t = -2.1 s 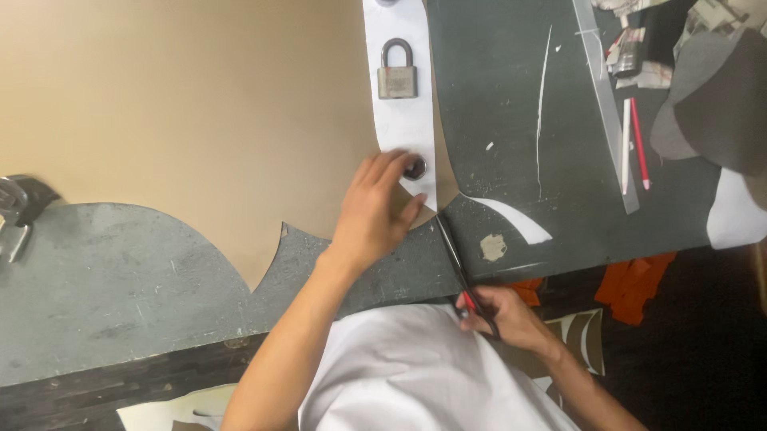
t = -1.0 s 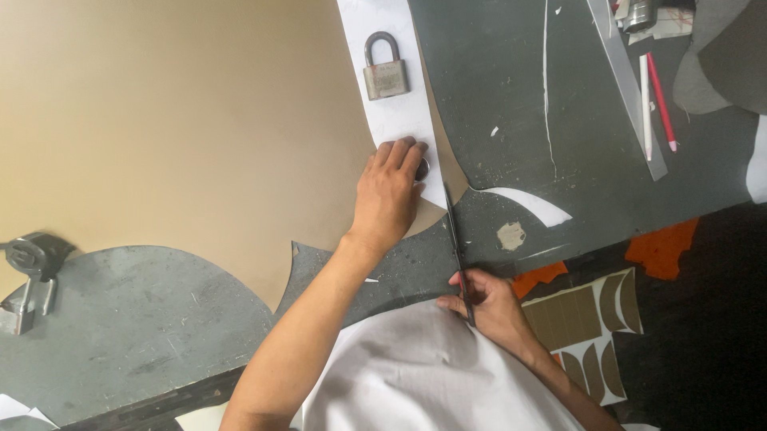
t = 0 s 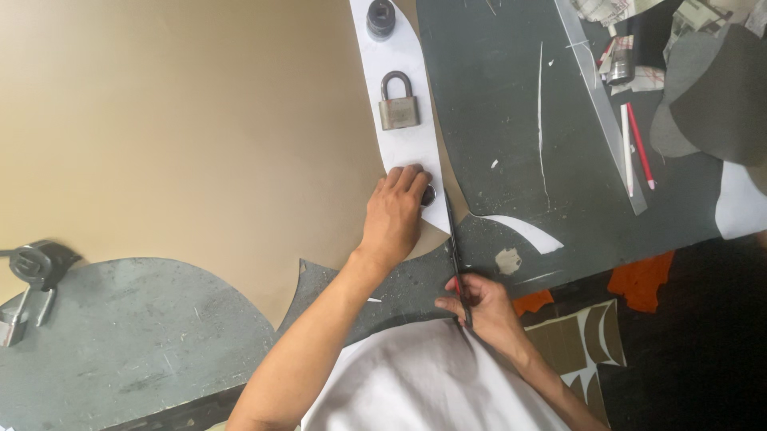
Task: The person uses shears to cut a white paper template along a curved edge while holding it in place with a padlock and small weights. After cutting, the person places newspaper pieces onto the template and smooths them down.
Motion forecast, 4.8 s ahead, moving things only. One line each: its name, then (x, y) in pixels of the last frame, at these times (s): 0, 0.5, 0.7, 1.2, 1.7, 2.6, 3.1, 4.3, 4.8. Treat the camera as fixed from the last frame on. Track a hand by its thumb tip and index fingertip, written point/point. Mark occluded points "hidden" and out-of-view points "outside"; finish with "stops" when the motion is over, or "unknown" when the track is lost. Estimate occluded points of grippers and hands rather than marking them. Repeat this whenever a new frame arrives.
black shears with red-trimmed handles: (457, 261) (455, 249) (452, 241) (453, 237) (451, 229) (451, 222) (449, 209) (447, 205) (444, 196)
left hand: (409, 203)/(425, 178) (409, 204)/(424, 181) (408, 206)/(425, 183) (408, 208)/(424, 182) (408, 209)/(424, 181) (408, 207)/(422, 182) (412, 210)/(427, 181) (410, 162)/(422, 101) (407, 165)/(420, 102)
right hand: (438, 301)/(446, 293) (436, 288)/(444, 279) (433, 280)/(443, 271) (432, 273)/(441, 267) (428, 260)/(441, 259) (430, 255)/(440, 248) (430, 243)/(442, 241) (428, 242)/(438, 239) (424, 235)/(437, 234)

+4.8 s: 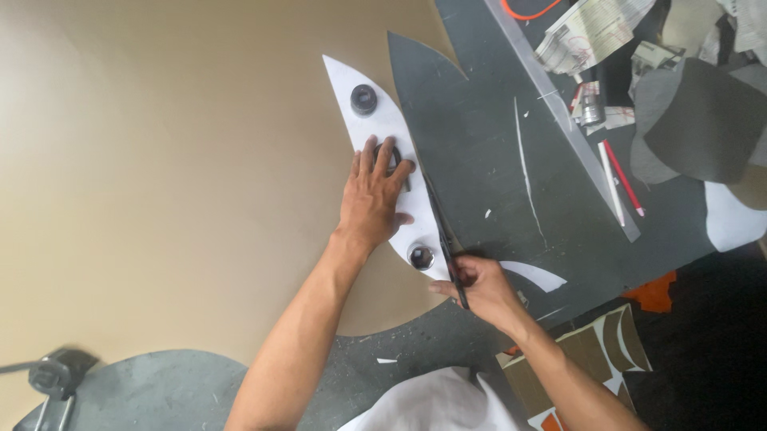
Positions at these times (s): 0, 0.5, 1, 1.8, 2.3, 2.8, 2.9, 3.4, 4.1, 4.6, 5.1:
black shears with red-trimmed handles: (446, 245) (445, 242) (443, 234) (443, 229) (442, 226) (440, 219) (441, 218) (437, 209) (439, 201) (438, 197) (442, 195)
left hand: (406, 223)/(410, 166) (405, 224)/(409, 160) (405, 226)/(408, 153) stops
right hand: (434, 287)/(445, 282) (429, 283)/(440, 276) (427, 275)/(437, 266) (429, 268)/(437, 264) (427, 262)/(436, 258) (426, 255)/(434, 248) (425, 254)/(435, 249) (424, 248)/(433, 240) (424, 235)/(433, 230) (426, 234)/(439, 230) (431, 231)/(439, 227)

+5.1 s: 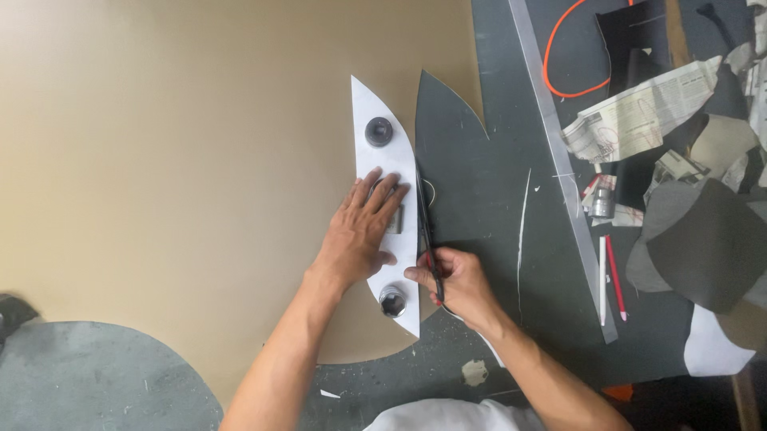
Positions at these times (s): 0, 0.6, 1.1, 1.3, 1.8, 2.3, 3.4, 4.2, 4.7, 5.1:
black shears with red-trimmed handles: (428, 239) (424, 227) (423, 227) (425, 224) (430, 226) (435, 218) (433, 194) (434, 170) (429, 151) (422, 142)
left hand: (390, 266)/(405, 185) (400, 238)/(398, 182) (396, 149)/(374, 107) (389, 148)/(373, 114) (390, 150)/(372, 112) (390, 150)/(372, 118) (384, 151)/(366, 124) stops
right hand: (407, 273)/(416, 270) (406, 269)/(416, 267) (405, 270)/(415, 267) (406, 266)/(418, 263) (411, 264)/(423, 263) (419, 260)/(431, 255) (425, 239)/(439, 231) (433, 217)/(443, 204) (433, 199)/(440, 188) (425, 188)/(440, 176)

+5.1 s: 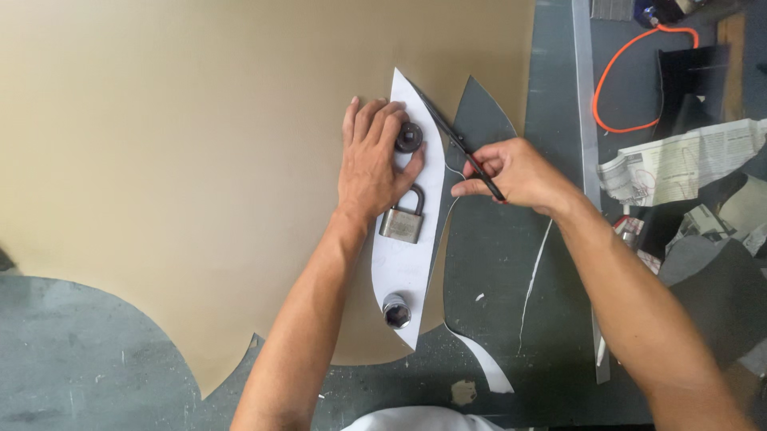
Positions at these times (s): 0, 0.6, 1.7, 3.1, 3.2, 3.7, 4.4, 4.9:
black shears with red-trimmed handles: (460, 145) (450, 129) (493, 374) (456, 400) (456, 399) (458, 396) (461, 386) (458, 377)
thin tan and white leather offcut: (436, 296) (436, 296) (507, 280) (501, 277) stops
left hand: (419, 148)/(405, 117) (419, 151)/(406, 118) (433, 159)/(411, 112) (415, 252)/(411, 215) (408, 246)/(408, 207) (405, 227)/(407, 194) (414, 317)/(423, 259) (407, 317)/(424, 255)
right hand: (455, 194)/(471, 183) (445, 180)/(460, 168) (476, 422)/(477, 403) outside/(449, 424) outside/(448, 421) outside/(450, 422) outside/(461, 411) outside/(462, 402)

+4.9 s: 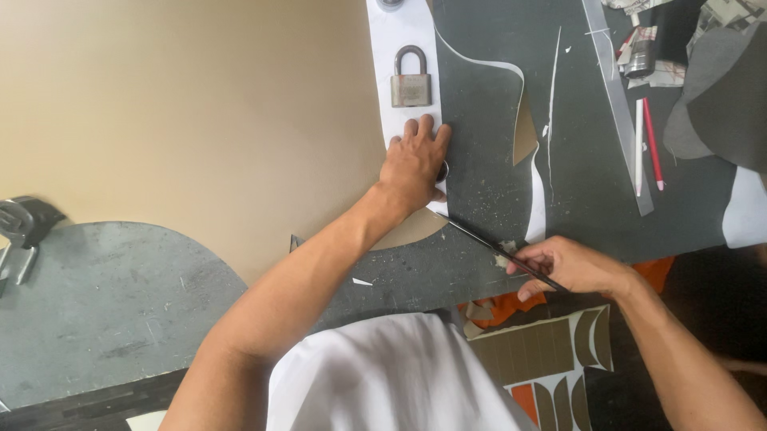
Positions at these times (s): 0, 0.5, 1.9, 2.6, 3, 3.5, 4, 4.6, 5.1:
black shears with red-trimmed handles: (503, 254) (502, 258) (482, 255) (479, 255) (476, 253) (477, 257) (475, 254) (465, 260) (451, 262)
left hand: (440, 202)/(443, 133) (440, 203)/(443, 134) (442, 203)/(440, 138) (450, 197)/(438, 160) (449, 202)/(438, 162) (453, 196)/(440, 157) (463, 200)/(442, 165) stops
right hand: (518, 300)/(513, 278) (513, 303)/(512, 284) (482, 294)/(483, 280) (478, 299)/(483, 282) (476, 298)/(482, 284) (477, 299)/(482, 285) (470, 294)/(474, 276) (449, 292)/(458, 278) (427, 287)/(439, 284)

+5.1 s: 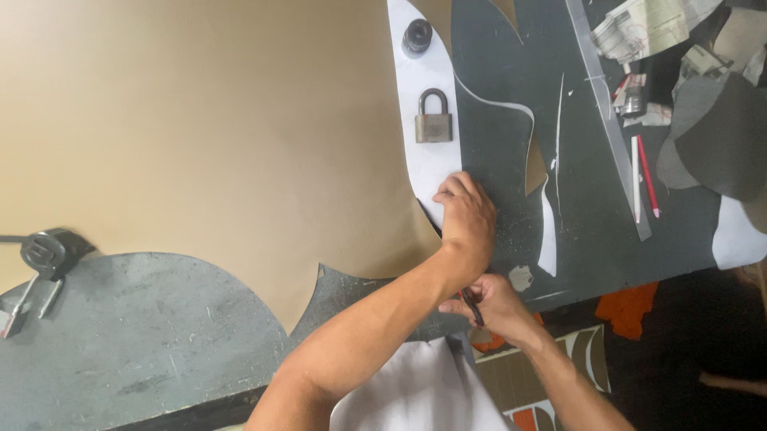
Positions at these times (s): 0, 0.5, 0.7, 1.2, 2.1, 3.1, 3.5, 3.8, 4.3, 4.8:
black shears with red-trimmed handles: (461, 284) (450, 280) (448, 277) (450, 271) (449, 263) (428, 220) (423, 202) (422, 204) (414, 183) (412, 166)
left hand: (469, 228)/(454, 192) (469, 231)/(453, 196) (468, 231)/(455, 196) (470, 230)/(458, 195) (472, 229)/(458, 193) (502, 233)/(464, 198) (507, 218)/(480, 196) (438, 90)/(447, 19) (415, 64)/(425, 14) (421, 55)/(425, 10)
right hand: (440, 309)/(450, 305) (433, 303)/(448, 305) (434, 300)/(444, 301) (441, 300)/(452, 305) (449, 291)/(456, 295) (430, 265)/(438, 244) (422, 250)/(429, 233) (403, 238)/(410, 238) (390, 221)/(400, 222) (389, 204)/(401, 207)

